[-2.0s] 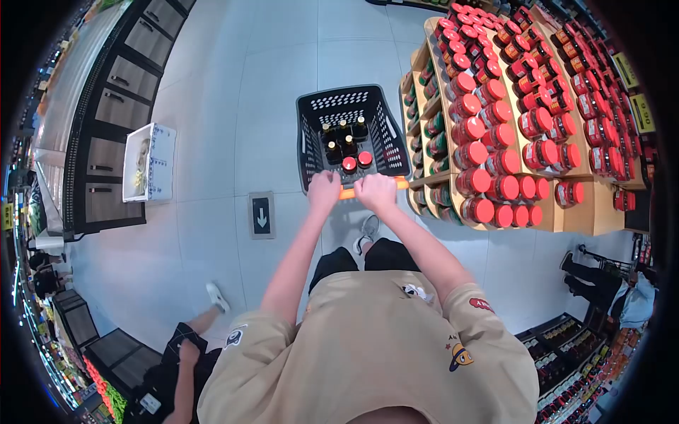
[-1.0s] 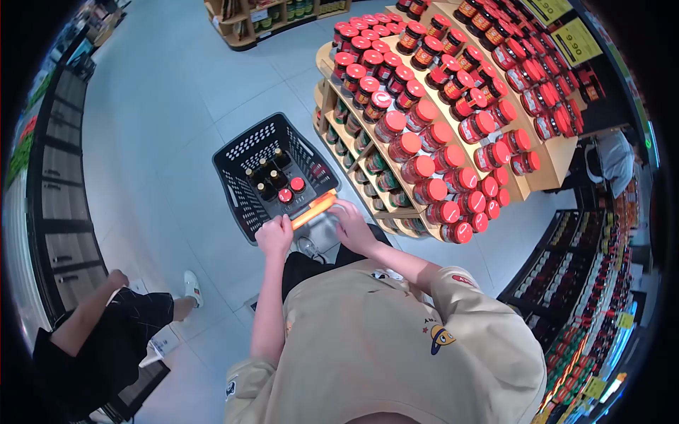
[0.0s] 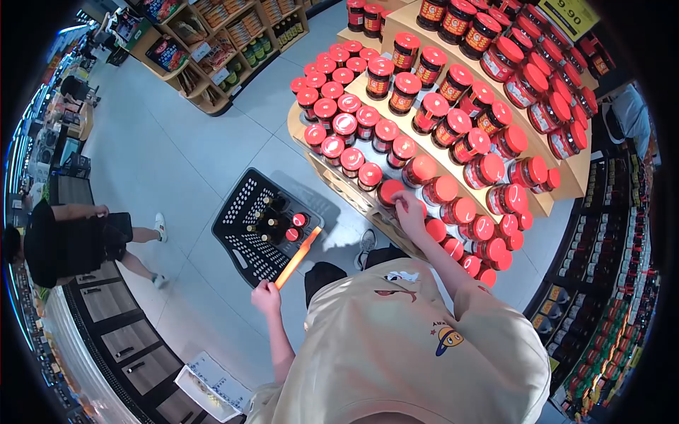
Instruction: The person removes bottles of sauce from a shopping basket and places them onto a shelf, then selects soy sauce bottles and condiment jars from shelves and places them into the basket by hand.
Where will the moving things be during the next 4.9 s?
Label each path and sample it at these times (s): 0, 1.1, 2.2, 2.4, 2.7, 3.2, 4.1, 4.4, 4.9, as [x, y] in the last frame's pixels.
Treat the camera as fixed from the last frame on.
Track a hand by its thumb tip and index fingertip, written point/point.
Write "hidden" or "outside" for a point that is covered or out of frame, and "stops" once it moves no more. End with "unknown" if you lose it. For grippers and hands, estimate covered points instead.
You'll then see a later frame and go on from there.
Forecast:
black shopping basket with orange handle: [267, 228] [251, 216] stops
red-lidded chili sauce jar: hidden [340, 125] [339, 121] [339, 117] [339, 135] [322, 139] [310, 136] [320, 141] [319, 143]
left hand: [269, 282]/[270, 288] [251, 250]/[253, 254] [294, 201]/[295, 202] [303, 193]/[303, 188] [322, 177]/[312, 143] [336, 188]/[312, 150] [290, 164]/[318, 149] [307, 186]/[304, 150] [308, 186]/[304, 153]
right hand: [399, 200]/[395, 197] [348, 140]/[343, 112] [354, 131]/[345, 107] [353, 127]/[350, 98] [350, 114]/[355, 95] [344, 96]/[324, 94] [337, 94]/[313, 91] [341, 100]/[320, 98] [337, 101]/[317, 93]

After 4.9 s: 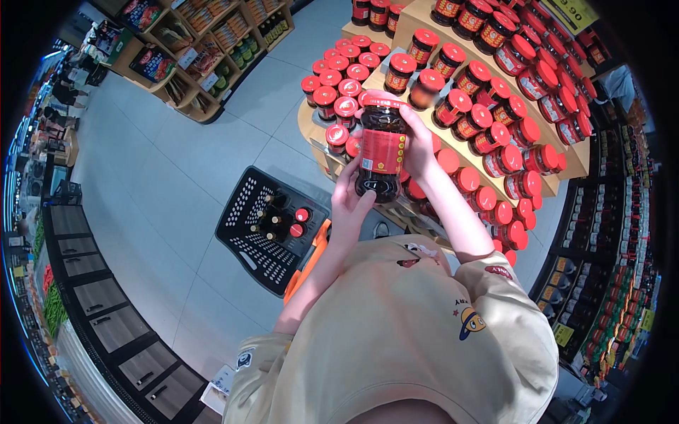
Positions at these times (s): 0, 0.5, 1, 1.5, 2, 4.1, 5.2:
black shopping basket with orange handle: [273, 230] [273, 230] [273, 230] [273, 230] [269, 231] [233, 242] [237, 217]
red-lidded chili sauce jar: [382, 147] [366, 145] [375, 150] [356, 180] [324, 201] [254, 242] [212, 229]
left hand: [367, 194]/[356, 158] [363, 178]/[351, 154] [359, 183]/[364, 161] [340, 206]/[350, 179] [308, 267]/[297, 270] [247, 299]/[250, 298] [215, 280]/[209, 281]
right hand: [404, 104]/[371, 93] [385, 108]/[374, 98] [396, 104]/[365, 98] [378, 160]/[361, 131] [340, 201]/[338, 173] [267, 243]/[255, 244] [337, 206]/[332, 197]

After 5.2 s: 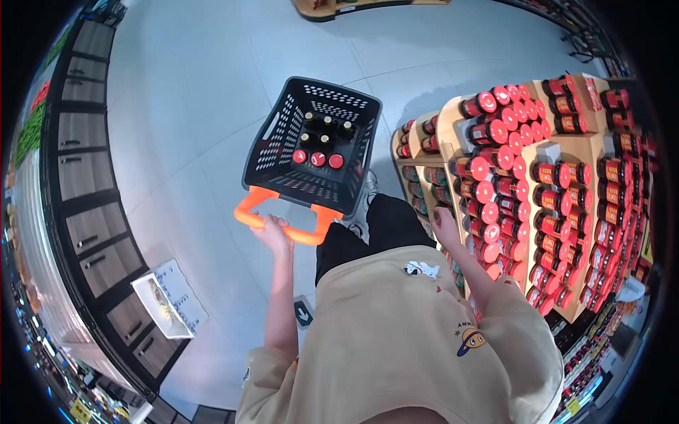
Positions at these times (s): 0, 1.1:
black shopping basket with orange handle: [314, 146] [369, 95]
left hand: [271, 219]/[258, 212] [279, 121]/[274, 117]
right hand: [434, 222]/[435, 210] [504, 174]/[504, 170]

